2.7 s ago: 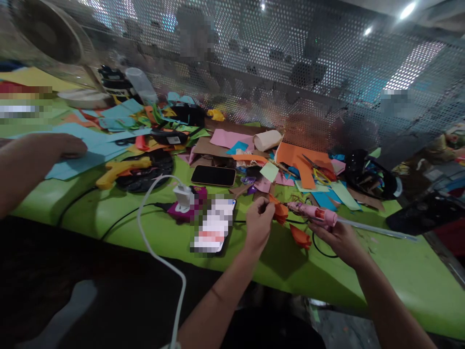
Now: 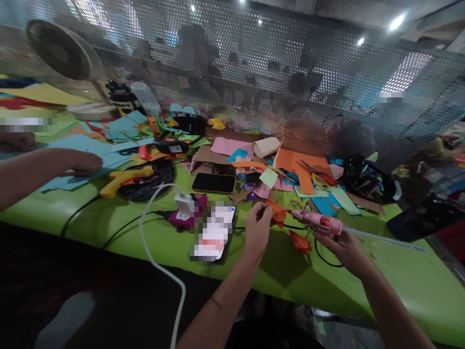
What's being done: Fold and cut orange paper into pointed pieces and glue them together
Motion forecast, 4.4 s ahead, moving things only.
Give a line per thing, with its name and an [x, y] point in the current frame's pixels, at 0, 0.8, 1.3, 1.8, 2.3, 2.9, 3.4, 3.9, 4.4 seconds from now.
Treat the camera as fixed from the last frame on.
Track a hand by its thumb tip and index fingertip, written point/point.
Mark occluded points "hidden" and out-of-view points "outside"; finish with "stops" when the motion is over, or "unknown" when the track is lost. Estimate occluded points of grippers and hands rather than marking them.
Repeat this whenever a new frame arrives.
pink hot glue gun: [323, 222] [312, 214] [312, 214] [321, 223] [325, 224] [358, 216] [369, 220] [364, 225] [364, 225]
left hand: [272, 207]/[270, 215] [277, 211]/[272, 222] [277, 212]/[272, 223] [273, 209]/[270, 218] [271, 208]/[270, 215] [270, 205]/[270, 207] [275, 204]/[271, 204] [275, 206]/[272, 208] [276, 209]/[276, 209]
right hand: [312, 232]/[305, 221] [304, 224]/[301, 221] [304, 226]/[301, 222] [311, 235]/[304, 223] [315, 235]/[307, 223] [348, 222]/[343, 230] [358, 214]/[359, 225] [340, 233]/[340, 237] [313, 235]/[314, 236]

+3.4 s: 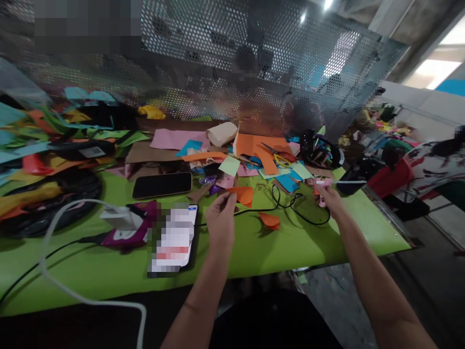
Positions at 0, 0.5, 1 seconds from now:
right hand: [314, 183]/[316, 192] [301, 204]/[302, 207] [278, 212]/[280, 213]

